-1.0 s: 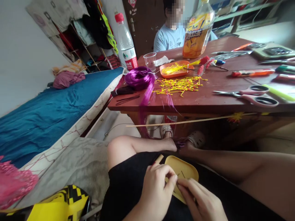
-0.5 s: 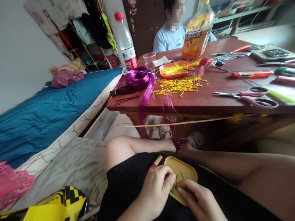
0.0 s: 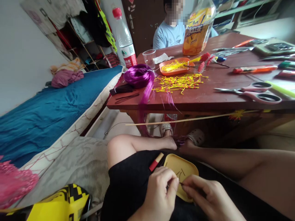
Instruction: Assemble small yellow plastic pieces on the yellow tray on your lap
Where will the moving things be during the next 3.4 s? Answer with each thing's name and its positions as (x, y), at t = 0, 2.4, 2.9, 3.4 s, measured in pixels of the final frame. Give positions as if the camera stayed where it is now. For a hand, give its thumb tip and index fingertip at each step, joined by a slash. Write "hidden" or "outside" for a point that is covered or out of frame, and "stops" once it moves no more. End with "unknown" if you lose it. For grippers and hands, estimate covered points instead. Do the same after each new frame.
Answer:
lime-green-handled needle tool: (281, 90) hidden hidden (204, 169)
small yellow piece on a dark wire stem: (180, 183) hidden (188, 169) (187, 171)

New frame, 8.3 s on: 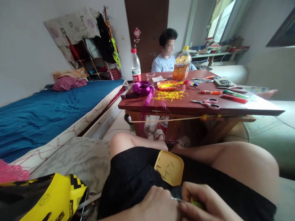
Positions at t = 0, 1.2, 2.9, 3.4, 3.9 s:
pink-handled scissors: (206, 103) (206, 103) (206, 103) (191, 124) (175, 147)
wooden spool of red thread: hidden (181, 207) (153, 154) stops
small yellow piece on a dark wire stem: hidden hidden (163, 144) (163, 145) (168, 148)
left hand: (180, 216)/(174, 220) outside/(177, 191) (161, 140)/(160, 149) (161, 144)/(159, 152) (167, 147)/(163, 154)
right hand: (176, 204)/(190, 213) (197, 173)/(201, 187) unknown

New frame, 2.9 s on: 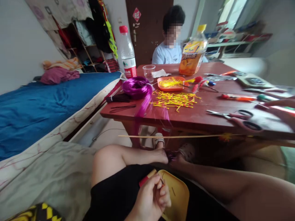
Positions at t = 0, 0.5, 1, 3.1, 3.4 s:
pink-handled scissors: (233, 118) (210, 149) (181, 188) hidden (170, 202)
small yellow piece on a dark wire stem: (163, 181) (163, 185) (171, 193) (160, 188) (160, 188)
left hand: (160, 176)/(158, 189) (161, 184)/(156, 197) (169, 192)/(162, 203) (161, 184)/(155, 194) (161, 185)/(155, 193)

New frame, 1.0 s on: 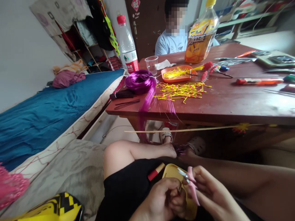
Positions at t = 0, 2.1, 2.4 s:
pink-handled scissors: (190, 181) hidden (179, 195)
small yellow piece on a dark wire stem: (180, 186) (169, 181) (169, 181)
left hand: (178, 185)/(171, 195) (170, 177)/(164, 186) (170, 178)/(164, 185)

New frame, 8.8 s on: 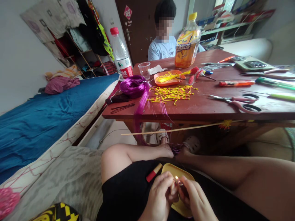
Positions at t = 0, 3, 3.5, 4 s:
red lighter: (183, 187) (270, 95) (227, 135) (186, 172)
small yellow piece on a dark wire stem: (174, 180) hidden (171, 166) (176, 177)

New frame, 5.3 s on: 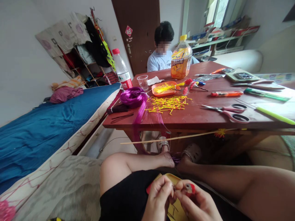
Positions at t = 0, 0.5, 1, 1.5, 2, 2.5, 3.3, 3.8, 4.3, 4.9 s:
left hand: (171, 182)/(170, 195) (172, 181)/(171, 194) (169, 180)/(170, 193) (172, 180)/(171, 194) (175, 181)/(180, 188) (174, 182)/(175, 193) (177, 185)/(179, 196) (180, 183)/(181, 198) (179, 183)/(176, 199) (178, 183)/(178, 202)

